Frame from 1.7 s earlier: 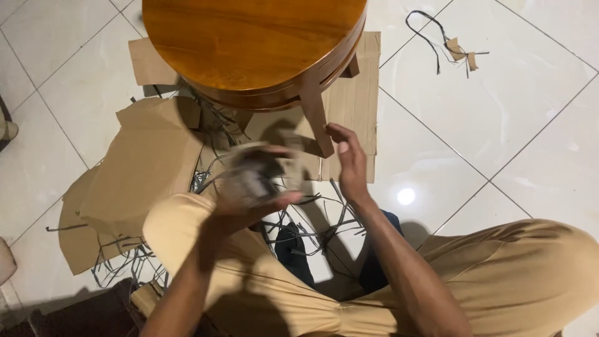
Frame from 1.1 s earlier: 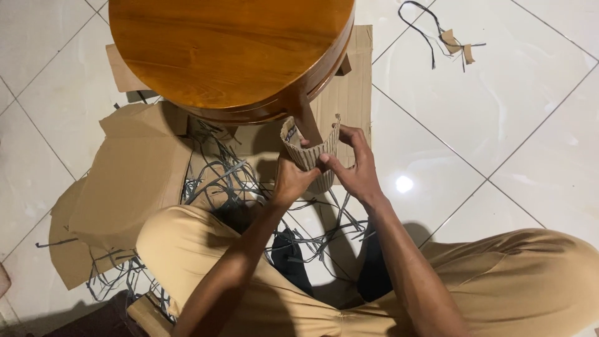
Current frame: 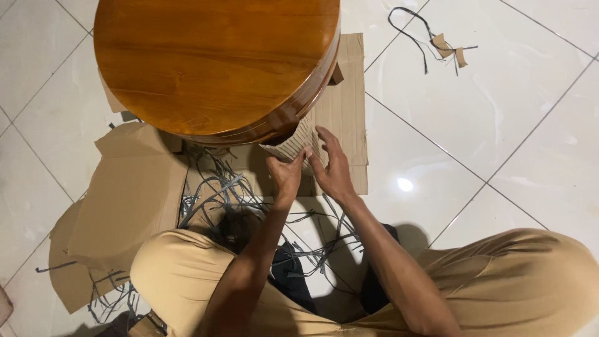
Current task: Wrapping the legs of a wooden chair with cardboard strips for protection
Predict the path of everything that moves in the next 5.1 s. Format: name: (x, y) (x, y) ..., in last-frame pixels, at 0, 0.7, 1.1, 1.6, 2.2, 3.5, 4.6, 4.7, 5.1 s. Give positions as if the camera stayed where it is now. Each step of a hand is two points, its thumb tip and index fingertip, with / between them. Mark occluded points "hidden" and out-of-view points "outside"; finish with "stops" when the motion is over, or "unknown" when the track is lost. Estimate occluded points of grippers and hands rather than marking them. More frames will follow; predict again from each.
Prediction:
left hand: (305, 155)/(285, 147) (311, 137)/(286, 132) (304, 124)/(284, 121) (305, 127)/(283, 118) (305, 131)/(294, 152) (307, 143)/(298, 153) (308, 151)/(283, 136) (305, 150)/(277, 140) (304, 148)/(275, 140)
right hand: (308, 150)/(316, 125) (319, 214)/(317, 200) (330, 222)/(329, 212) (318, 218)/(315, 203) (285, 154)/(296, 134) (296, 147)/(296, 132) (293, 148)/(289, 124) (293, 147)/(289, 122) (301, 149)/(289, 127)

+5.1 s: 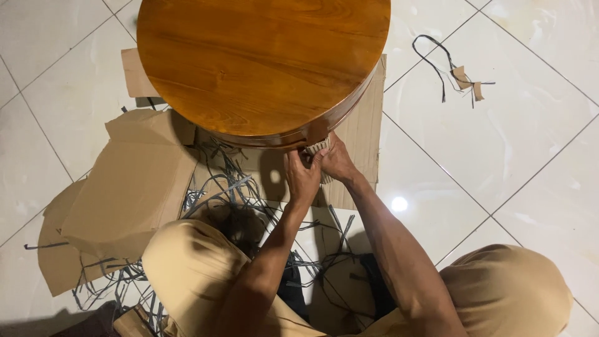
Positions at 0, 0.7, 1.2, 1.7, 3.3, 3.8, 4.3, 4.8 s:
corrugated cardboard strip: (319, 154) (316, 147) (315, 149) (323, 169) (326, 166) (325, 165) (317, 167) (319, 166)
left hand: (328, 152)/(299, 141) (328, 150)/(315, 135) (335, 144)/(317, 127) (336, 158)/(322, 143) (320, 134)/(326, 134) (341, 146)/(324, 140) (320, 155)/(302, 134) (320, 157)/(301, 135)
right hand: (323, 153)/(314, 130) (309, 151)/(305, 132) (308, 154)/(319, 130) (318, 185)/(331, 169) (329, 134)/(337, 87) (352, 114)/(360, 54) (345, 122)/(351, 67) (345, 125)/(351, 71)

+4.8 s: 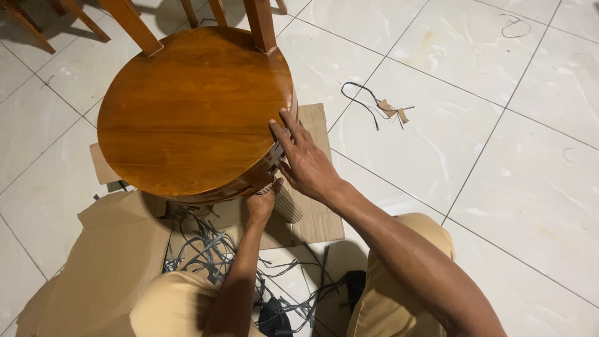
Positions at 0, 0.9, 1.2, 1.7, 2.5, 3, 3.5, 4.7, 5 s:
corrugated cardboard strip: (285, 201) (285, 201) (286, 202) (286, 202) (285, 201) (286, 202) (282, 199) (272, 202) (269, 200)
left hand: (283, 194)/(263, 178) (283, 194)/(263, 181) (282, 191)/(262, 176) (281, 191)/(260, 174) (280, 190)/(258, 175) (281, 188)/(266, 176) (280, 178)/(273, 177) (237, 250)/(233, 246) (247, 249)/(241, 239)
right hand: (281, 162)/(273, 120) (282, 163)/(274, 120) (282, 162)/(274, 120) (282, 162)/(275, 121) (281, 163)/(273, 121) (282, 164)/(274, 120) (275, 171)/(271, 136) (271, 186)/(289, 168) (272, 187)/(287, 169)

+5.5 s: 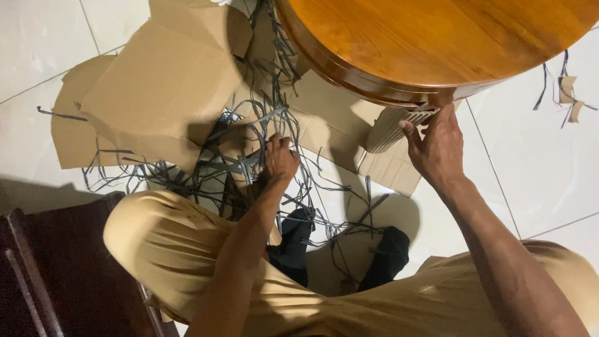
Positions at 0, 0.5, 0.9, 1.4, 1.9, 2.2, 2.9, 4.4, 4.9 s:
corrugated cardboard strip: (395, 127) (393, 125) (401, 128) (404, 135) (412, 125) (412, 125) (387, 137) (407, 133) (400, 130)
black plastic tie string: hidden (275, 131) (283, 135) (293, 118) (358, 139) (396, 153) (388, 118) (400, 135) (393, 119)
left hand: (293, 151)/(289, 140) (285, 140)/(279, 134) (284, 133)/(281, 133) (290, 112)/(290, 109) (352, 135)/(351, 130) (399, 129)/(384, 122) (375, 134)/(360, 105) (360, 111)/(357, 104) (374, 115)/(365, 124)
right hand: (394, 114)/(428, 103) (394, 113)/(427, 98) (399, 119)/(434, 98) (395, 125)/(423, 108) (380, 151)/(369, 143) (404, 144)/(400, 147) (403, 119)/(395, 117) (384, 126)/(390, 106) (399, 122)/(413, 114)

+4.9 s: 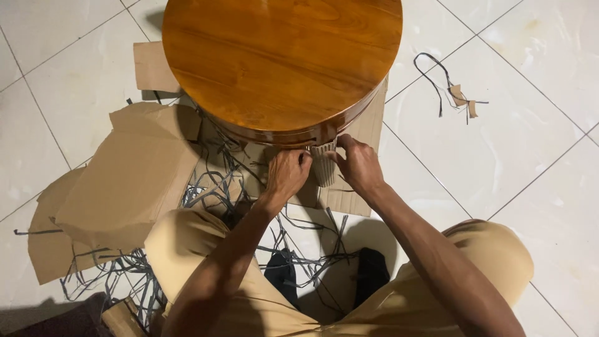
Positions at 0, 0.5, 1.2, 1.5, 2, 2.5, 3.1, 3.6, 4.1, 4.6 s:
corrugated cardboard strip: (324, 163) (323, 164) (318, 164) (318, 163) (320, 154) stops
black plastic tie string: (323, 154) (324, 156) (316, 156) (315, 154) (314, 157) (320, 156) (318, 166) (325, 158) stops
left hand: (306, 154)/(304, 163) (308, 154)/(312, 160) (300, 161)/(303, 170) (299, 158)/(301, 167) (315, 173)/(313, 170) (329, 161)/(319, 157) (306, 156)/(295, 159) (326, 147)/(332, 147) stops
right hand: (327, 155)/(337, 146) (339, 164)/(335, 153) (322, 159)/(325, 157) (319, 155)/(324, 156) (315, 158)/(315, 161) (319, 161)/(321, 164) (321, 166)/(323, 168) (325, 162)/(319, 166) (326, 166)/(328, 168) (331, 167)/(334, 165)

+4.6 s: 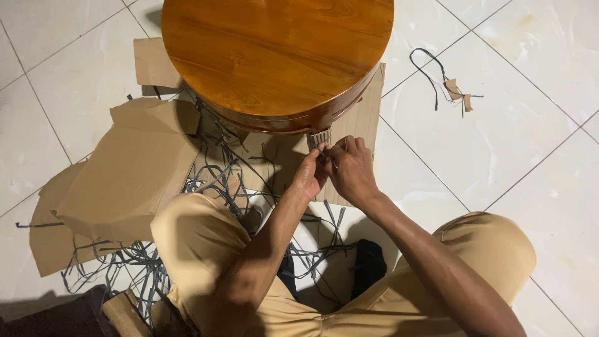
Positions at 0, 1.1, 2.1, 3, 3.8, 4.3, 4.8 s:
left hand: (323, 145)/(326, 145) (324, 146)/(325, 150) (322, 149)/(319, 154) (324, 150)/(322, 152) (319, 146)/(314, 145) stops
right hand: (328, 162)/(331, 161) (345, 169)/(347, 173) (339, 138)/(344, 147) (335, 138)/(341, 147) (332, 143)/(332, 147) (319, 147)/(319, 142) (323, 148)/(323, 144)

